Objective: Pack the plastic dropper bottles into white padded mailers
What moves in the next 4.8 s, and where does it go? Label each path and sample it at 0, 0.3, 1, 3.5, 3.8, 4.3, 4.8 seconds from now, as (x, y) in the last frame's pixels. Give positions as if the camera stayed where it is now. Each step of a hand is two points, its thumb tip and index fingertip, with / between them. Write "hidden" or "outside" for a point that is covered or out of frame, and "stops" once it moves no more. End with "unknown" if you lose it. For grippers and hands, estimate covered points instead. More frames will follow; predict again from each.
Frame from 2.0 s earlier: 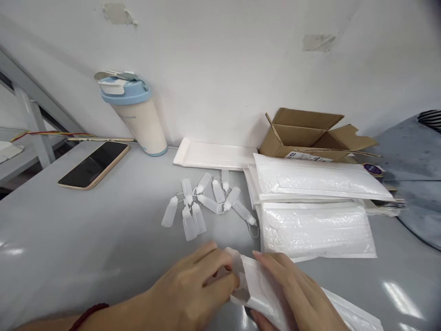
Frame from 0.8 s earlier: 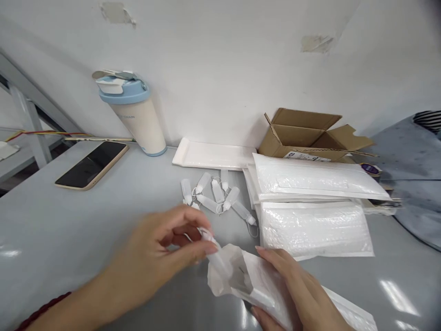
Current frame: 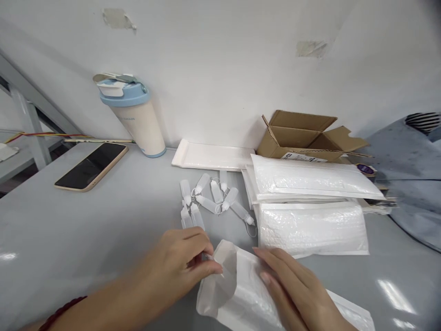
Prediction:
white padded mailer: (252, 296) (249, 298) (252, 300) (335, 234) (335, 233) (324, 231) (321, 225)
left hand: (218, 261)/(205, 266) (217, 290)/(210, 302) (235, 329)/outside (280, 216)/(270, 221) (277, 214)/(268, 219) (274, 211)/(263, 223) (266, 202)/(263, 217)
right hand: (272, 281)/(256, 251) (272, 274)/(251, 262) (272, 279)/(260, 287) (386, 231)/(383, 225) (298, 259)/(312, 247) (304, 252)/(306, 214) (329, 230)/(304, 209)

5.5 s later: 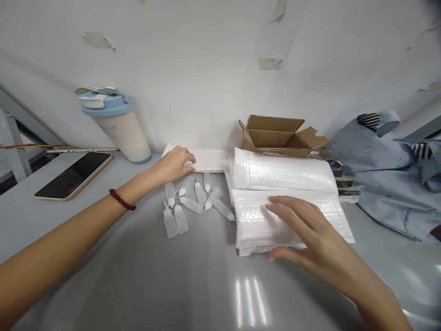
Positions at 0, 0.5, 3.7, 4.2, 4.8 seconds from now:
white padded mailer: (201, 160) hidden (208, 270) stops
plastic dropper bottle: (170, 223) (170, 223) (171, 224) (157, 237) (188, 282)
right hand: (270, 250)/(268, 207) (270, 245)/(269, 211) (203, 304)/(207, 249) (201, 305)/(209, 250) (200, 302)/(208, 250)

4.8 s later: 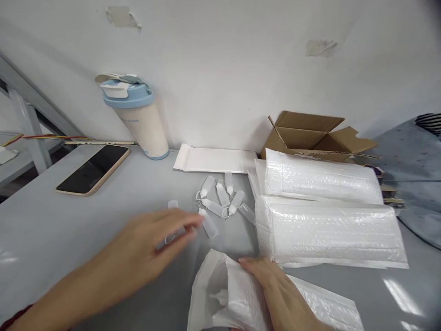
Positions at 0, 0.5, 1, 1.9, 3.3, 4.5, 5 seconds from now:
white padded mailer: (255, 298) (255, 298) (255, 300) (255, 298) (253, 302) (240, 303) (243, 304)
plastic dropper bottle: (173, 208) (176, 211) (210, 277) hidden hidden hidden hidden
left hand: (191, 236)/(202, 224) (185, 209)/(180, 204) (215, 295)/(207, 273) (192, 230)/(213, 231) (220, 293)/(225, 303) unknown
right hand: (236, 325)/(241, 264) (236, 324)/(240, 263) (235, 319)/(239, 264) (234, 322)/(238, 264) (235, 323)/(240, 265) (264, 272)/(262, 287) (261, 279)/(260, 296)

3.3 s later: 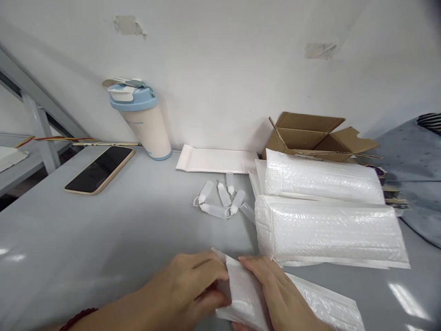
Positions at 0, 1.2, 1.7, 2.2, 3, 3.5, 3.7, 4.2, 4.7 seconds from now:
white padded mailer: (254, 298) (240, 298) (243, 299) (225, 282) (227, 283) (227, 293) (231, 292) (362, 214) (334, 177)
right hand: (236, 318)/(240, 262) (265, 269)/(262, 283) (261, 275)/(260, 292) (247, 307)/(229, 284) outside/(213, 288) outside/(222, 271) (236, 330)/(224, 270) (241, 325)/(229, 312) outside/(232, 322)

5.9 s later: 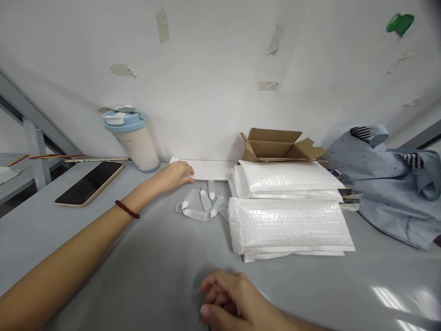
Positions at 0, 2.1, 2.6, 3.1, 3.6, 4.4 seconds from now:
white padded mailer: (203, 170) (161, 279) (220, 282) (214, 281) (205, 274) (207, 274)
left hand: (195, 178)/(194, 177) (155, 228)/(164, 218) (195, 253)/(192, 258) (194, 284)/(178, 282) (183, 217)/(186, 219) (182, 221)/(184, 219)
right hand: (198, 317)/(196, 298) (222, 287)/(205, 272) (210, 305)/(199, 267) (205, 319)/(200, 269) (217, 308)/(210, 259) (226, 298)/(213, 248)

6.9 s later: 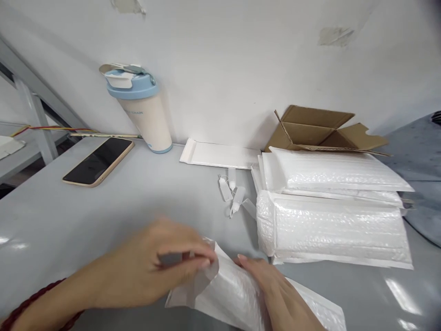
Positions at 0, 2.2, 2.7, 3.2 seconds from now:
white padded mailer: (241, 294) (252, 296) (217, 254) (211, 287)
right hand: outside/(241, 256) (259, 304)/(245, 253) (247, 325)/(244, 272) unknown

